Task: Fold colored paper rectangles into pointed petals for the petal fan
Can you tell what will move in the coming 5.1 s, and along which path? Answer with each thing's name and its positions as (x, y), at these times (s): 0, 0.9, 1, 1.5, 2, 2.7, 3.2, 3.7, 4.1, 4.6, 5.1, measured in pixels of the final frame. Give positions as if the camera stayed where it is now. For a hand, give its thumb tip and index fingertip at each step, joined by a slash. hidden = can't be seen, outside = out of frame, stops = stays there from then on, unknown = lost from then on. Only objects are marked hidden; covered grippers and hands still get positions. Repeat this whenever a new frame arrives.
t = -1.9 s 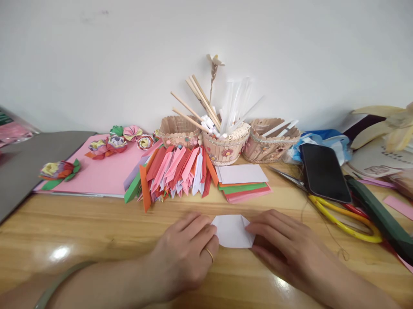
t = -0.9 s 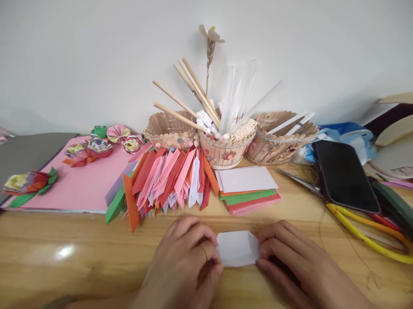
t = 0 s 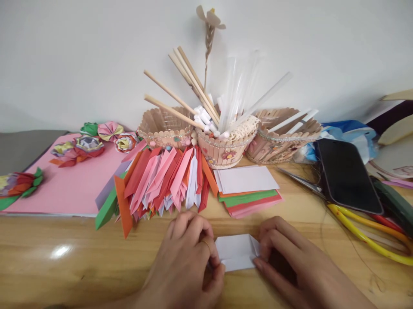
white folded paper petal: (237, 252) (236, 253) (237, 254) (239, 258) (224, 276) (233, 267) (234, 275) (235, 266) stops
left hand: (213, 255)/(214, 263) (217, 290)/(226, 270) (217, 297)/(226, 271) (212, 303)/(204, 296) (224, 276)/(219, 240) (214, 254)/(216, 256) (212, 260)/(215, 267) (218, 279)/(216, 284) (217, 268)/(216, 277) (214, 266)/(212, 277) (218, 263)/(213, 276)
right hand: (260, 253)/(261, 264) (282, 283)/(250, 264) (284, 282)/(252, 263) (294, 289)/(264, 277) unknown

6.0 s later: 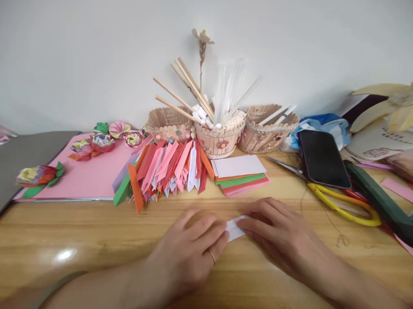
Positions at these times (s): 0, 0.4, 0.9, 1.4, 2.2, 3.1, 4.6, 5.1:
white folded paper petal: (234, 228) (231, 231) (230, 234) (232, 232) (232, 237) (237, 240) (228, 241) (230, 236)
left hand: (223, 243)/(231, 236) (223, 264)/(234, 243) (223, 263)/(233, 244) (222, 263)/(231, 246) (223, 266)/(231, 251) (224, 260)/(234, 237) (212, 273)/(224, 253) (216, 264)/(222, 252)
right hand: (250, 228)/(239, 226) (252, 263)/(226, 234) (251, 268)/(225, 231) (260, 259)/(230, 228) (257, 275)/(228, 225) (259, 289)/(229, 228) (253, 282)/(227, 247) (257, 263)/(232, 240)

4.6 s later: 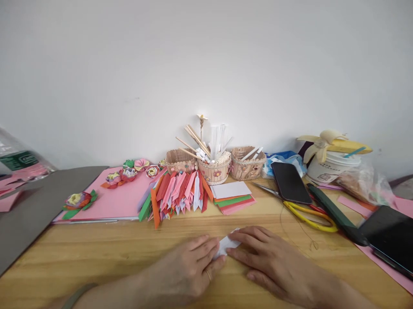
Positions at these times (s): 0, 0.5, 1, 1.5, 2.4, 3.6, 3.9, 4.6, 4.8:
left hand: (214, 269)/(223, 256) (217, 263)/(221, 257) (211, 266)/(220, 256) (211, 266)/(219, 257) (208, 257)/(211, 258) (211, 244)/(212, 248) (210, 245)/(213, 246) (212, 245)/(229, 244) (209, 246)/(227, 244)
right hand: (245, 276)/(225, 252) (248, 263)/(229, 248) (233, 282)/(216, 254) (235, 275)/(215, 252) (236, 257)/(224, 247) (228, 237)/(227, 246) (229, 236)/(227, 246) (237, 233)/(237, 240) (242, 230)/(238, 239)

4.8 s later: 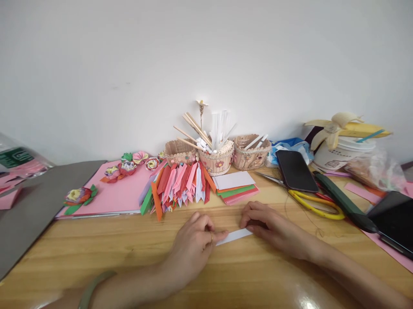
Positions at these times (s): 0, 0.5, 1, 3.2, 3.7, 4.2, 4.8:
white paper rectangle: (233, 180) (233, 180) (233, 180) (229, 182) (233, 183) (243, 188) (251, 175)
left hand: (213, 237)/(231, 234) (220, 237)/(226, 236) (221, 235)/(228, 248) unknown
right hand: (247, 221)/(243, 230) (242, 230)/(244, 236) (238, 240)/(226, 249) (238, 194)/(232, 181) (245, 198)/(243, 190) (247, 195)/(245, 187) (256, 183)/(251, 173)

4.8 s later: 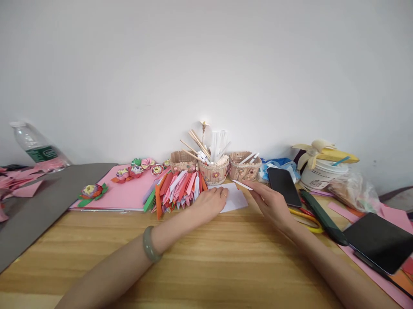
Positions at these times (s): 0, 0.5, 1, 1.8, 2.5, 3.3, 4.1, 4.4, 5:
white paper rectangle: (241, 185) (231, 189) (228, 190) (229, 192) (225, 190) hidden hidden hidden hidden
stack of colored paper rectangles: (232, 200) (229, 199) (226, 200) (228, 198) (226, 197) (223, 196) (223, 187) (224, 193) (225, 191)
right hand: (245, 193)/(242, 184) (231, 207)/(228, 188) (234, 200)/(230, 191) (233, 200)/(229, 191) (229, 195)/(224, 188) unknown

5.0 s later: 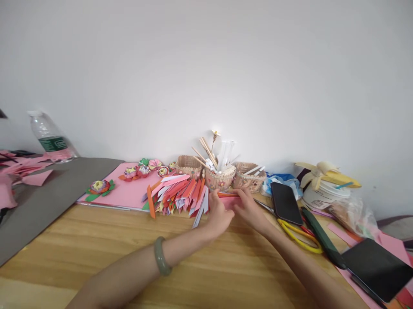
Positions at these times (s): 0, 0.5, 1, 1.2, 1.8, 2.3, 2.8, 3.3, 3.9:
left hand: (230, 202)/(225, 193) (218, 211)/(219, 184) (217, 213)/(212, 185) (212, 224)/(218, 201) (202, 213)/(208, 202) (222, 221)/(221, 214) (212, 243)/(210, 251) (209, 234)/(214, 239) (205, 233)/(209, 235)

